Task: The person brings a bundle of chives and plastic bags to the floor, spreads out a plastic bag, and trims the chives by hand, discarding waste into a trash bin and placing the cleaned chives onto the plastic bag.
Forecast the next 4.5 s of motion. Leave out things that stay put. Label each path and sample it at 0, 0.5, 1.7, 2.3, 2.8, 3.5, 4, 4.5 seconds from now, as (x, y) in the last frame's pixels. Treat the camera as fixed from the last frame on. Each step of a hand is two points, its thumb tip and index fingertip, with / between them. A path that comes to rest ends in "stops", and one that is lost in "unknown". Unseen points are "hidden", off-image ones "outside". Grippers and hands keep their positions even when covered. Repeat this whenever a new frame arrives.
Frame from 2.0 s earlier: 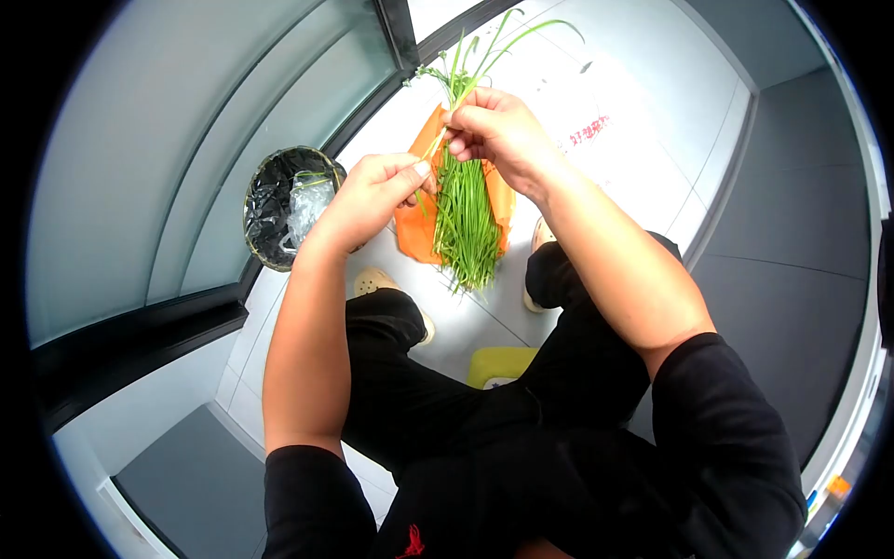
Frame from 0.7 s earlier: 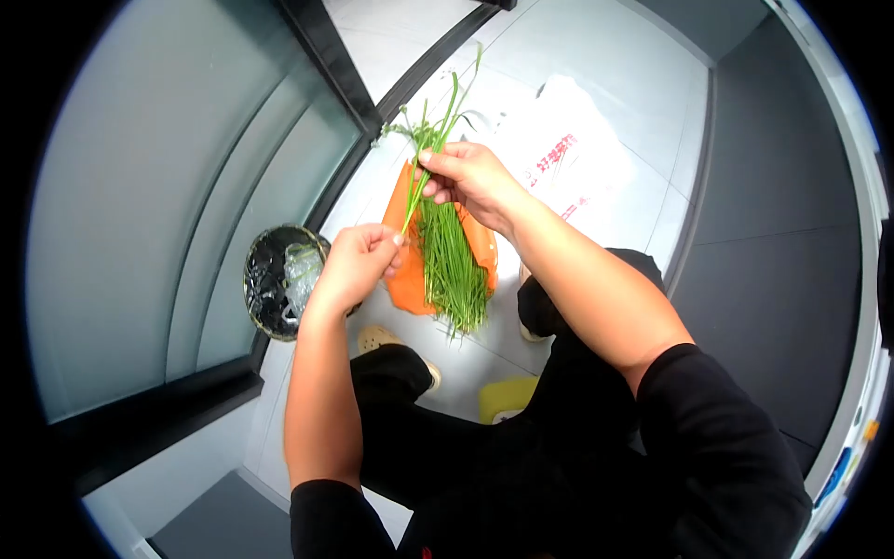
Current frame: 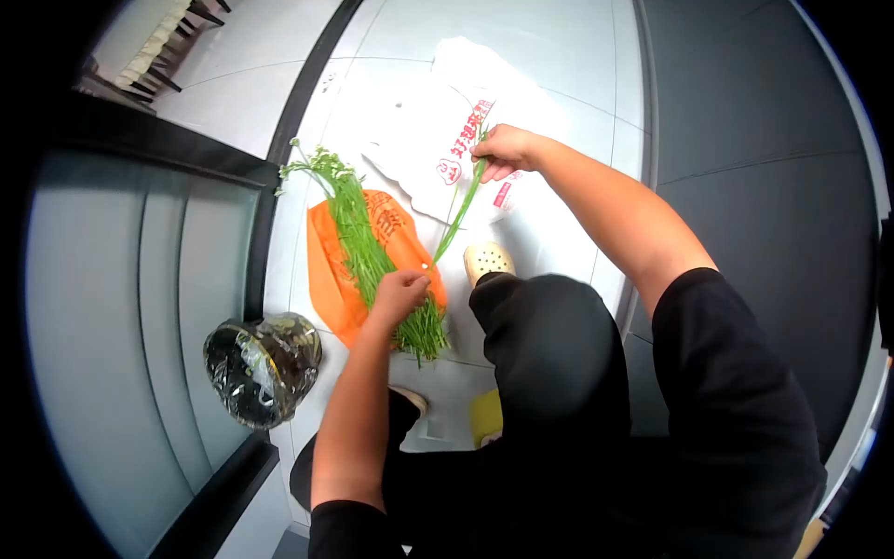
green chive stalk: (471, 193) (479, 142) stops
green chive stalk: hidden hidden hidden (324, 344) (285, 375) (295, 352) (264, 261) (267, 349)
left hand: (426, 277)/(426, 285) (438, 211)/(431, 207) (380, 328)/(384, 325) (316, 366)/(340, 363) (290, 402)/(304, 398) (310, 405)/(311, 408) (312, 388)/(312, 377) (240, 361)/(248, 351)
right hand: (469, 146)/(471, 156) (486, 105)/(499, 111) (412, 342)/(424, 337) (307, 329)/(321, 331) (284, 394)/(297, 391) (271, 339)/(288, 344) (255, 278)/(275, 291) (268, 366)/(288, 353)

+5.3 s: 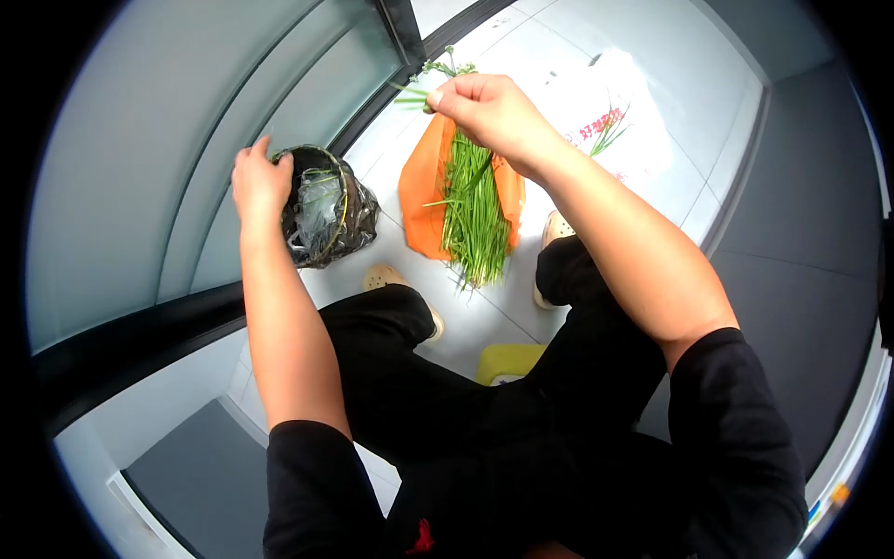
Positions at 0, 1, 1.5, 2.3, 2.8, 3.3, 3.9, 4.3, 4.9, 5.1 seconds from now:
green chive stalk: (444, 103) (481, 125) (516, 104) (511, 76) (500, 74) (502, 73) (497, 69) (484, 73) (488, 69) (489, 68)
left hand: (288, 153)/(272, 141) (500, 131)/(519, 153) (532, 127)/(540, 153) (487, 109)/(493, 113) (482, 98)/(488, 102) (481, 98)/(486, 103) (446, 93)/(455, 92) (463, 106)/(461, 103) (466, 106)/(469, 108) (471, 116)/(468, 119)
right hand: (433, 103)/(432, 116) (500, 116)/(497, 139) (527, 106)/(539, 127) (505, 78)/(509, 99) (496, 87)/(490, 99) (500, 85)/(495, 96) (500, 75)/(481, 74) (484, 82)/(475, 88) (488, 83)/(481, 93) (487, 96)/(483, 105)

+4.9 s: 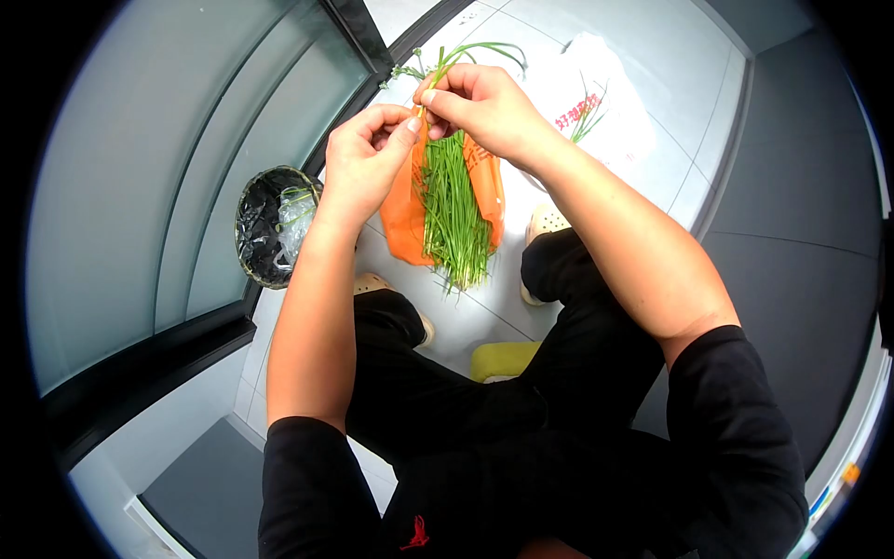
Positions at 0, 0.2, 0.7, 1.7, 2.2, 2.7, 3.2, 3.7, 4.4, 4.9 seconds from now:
green chive stalk: (439, 74) (440, 73) (446, 75) (563, 102) (585, 110) (587, 122) stops
long leafy chive stalk: hidden hidden hidden hidden hidden hidden hidden (445, 248) (415, 249) (275, 154)
left hand: (409, 121)/(414, 121) (416, 130)/(415, 132) (390, 129)/(387, 132) (468, 94)/(468, 95) (562, 119)/(553, 115) (451, 172)/(452, 172) (456, 256)/(451, 255) (438, 237)/(439, 241) (396, 240)/(409, 244) (253, 249)/(249, 236)
right hand: (424, 95)/(422, 106) (427, 107)/(427, 117) (435, 99)/(424, 105) (471, 78)/(478, 85) (579, 110)/(575, 115) (535, 132)/(540, 136) (465, 249)/(476, 257) (445, 254)/(447, 258) (422, 254)/(426, 263) (255, 230)/(266, 233)

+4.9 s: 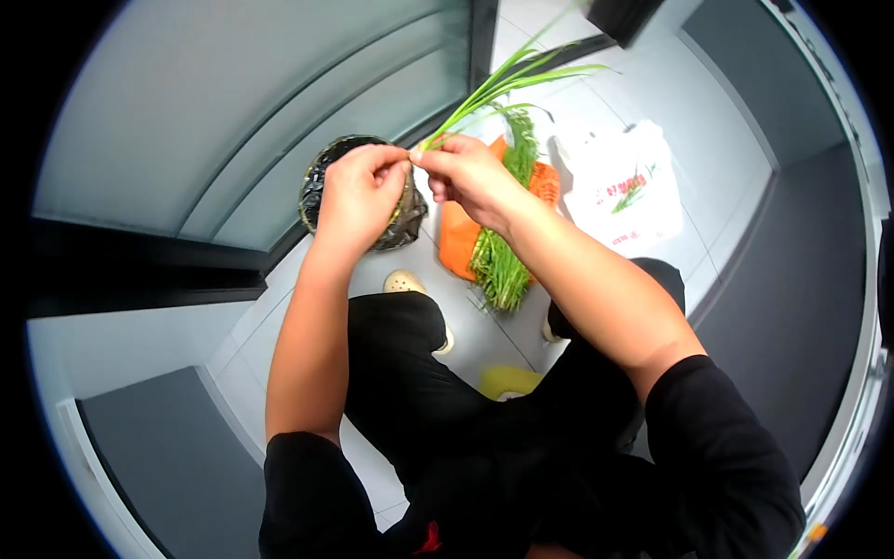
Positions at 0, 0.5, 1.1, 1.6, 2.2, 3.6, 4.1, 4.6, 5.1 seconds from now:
long leafy chive stalk: (472, 103) (392, 114) (378, 116) (398, 114) (515, 95) (616, 119) (604, 121) (599, 119) (595, 115)
left hand: (405, 168)/(402, 157) (341, 177)/(337, 158) (348, 166)/(349, 165) (346, 185)/(340, 180) (454, 139)/(455, 148) (541, 139)/(537, 136) (538, 136)/(531, 139) (523, 132)/(521, 149) (528, 127)/(523, 141)
right hand: (417, 152)/(421, 161) (358, 136)/(361, 143) (348, 150)/(355, 156) (368, 146)/(370, 148) (472, 119)/(471, 127) (566, 130)/(562, 132) (561, 126)/(554, 132) (560, 123)/(555, 130) (558, 119)/(551, 127)

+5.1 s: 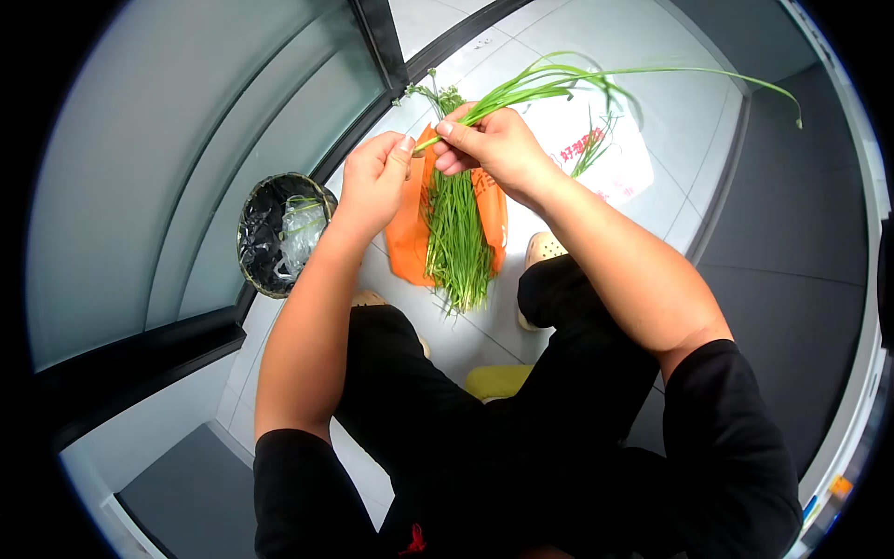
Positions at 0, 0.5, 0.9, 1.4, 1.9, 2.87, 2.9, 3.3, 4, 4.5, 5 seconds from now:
long leafy chive stalk: (496, 101) (437, 99) (309, 150) (299, 164) (299, 171) (296, 174) (297, 173) (281, 172) (271, 160) (279, 164) (289, 157)
left hand: (413, 143)/(415, 158) (365, 160)/(361, 153) (259, 232)/(257, 221) (259, 231)/(256, 228) (260, 230)/(266, 227) (249, 223)/(252, 222) (249, 224)/(251, 223) (245, 232)/(243, 227) (253, 235)/(252, 229) (267, 226)/(267, 224) (256, 234)/(255, 233)
right hand: (442, 125)/(440, 134) (376, 135)/(382, 146) (271, 192)/(280, 199) (262, 203)/(273, 211) (266, 200)/(271, 207) (262, 195)/(266, 210) (261, 195)/(266, 210) (259, 198)/(269, 210) stops

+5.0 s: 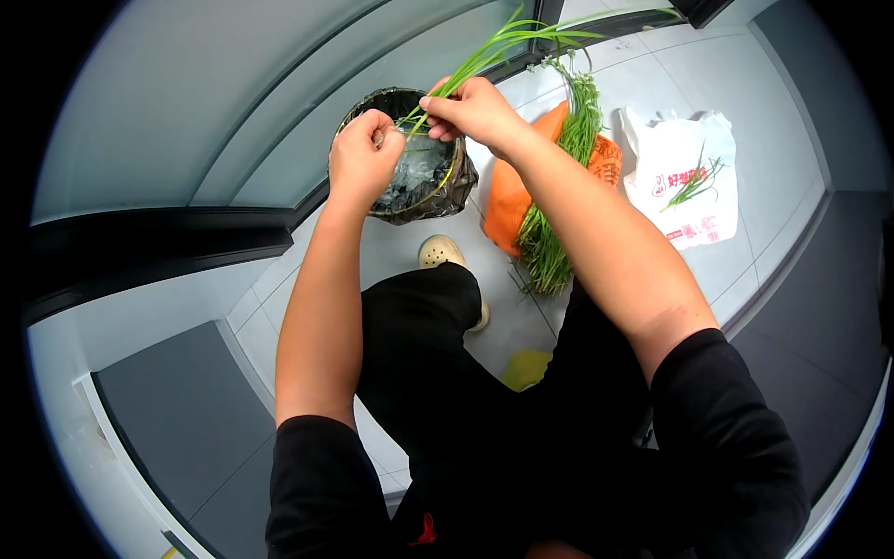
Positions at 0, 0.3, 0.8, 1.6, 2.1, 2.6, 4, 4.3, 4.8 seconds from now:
long leafy chive stalk: (468, 68) (496, 54) (491, 56) (570, 105) (651, 144) (650, 157) (635, 166) (641, 158) (633, 163)
left hand: (392, 133)/(387, 132) (363, 151)/(359, 153) (432, 117)/(440, 110) (575, 98)/(583, 100) (615, 146)/(611, 137) (612, 152)/(610, 144) (602, 150)/(602, 161) (587, 161)/(586, 166) (598, 161)/(595, 156)
right hand: (422, 102)/(429, 110) (454, 74)/(457, 81) (443, 78)/(444, 87) (543, 182)/(553, 190) (694, 167)/(691, 164) (686, 173)/(681, 165) (683, 173)/(673, 162) (693, 168)/(684, 160) (655, 172)/(656, 164)

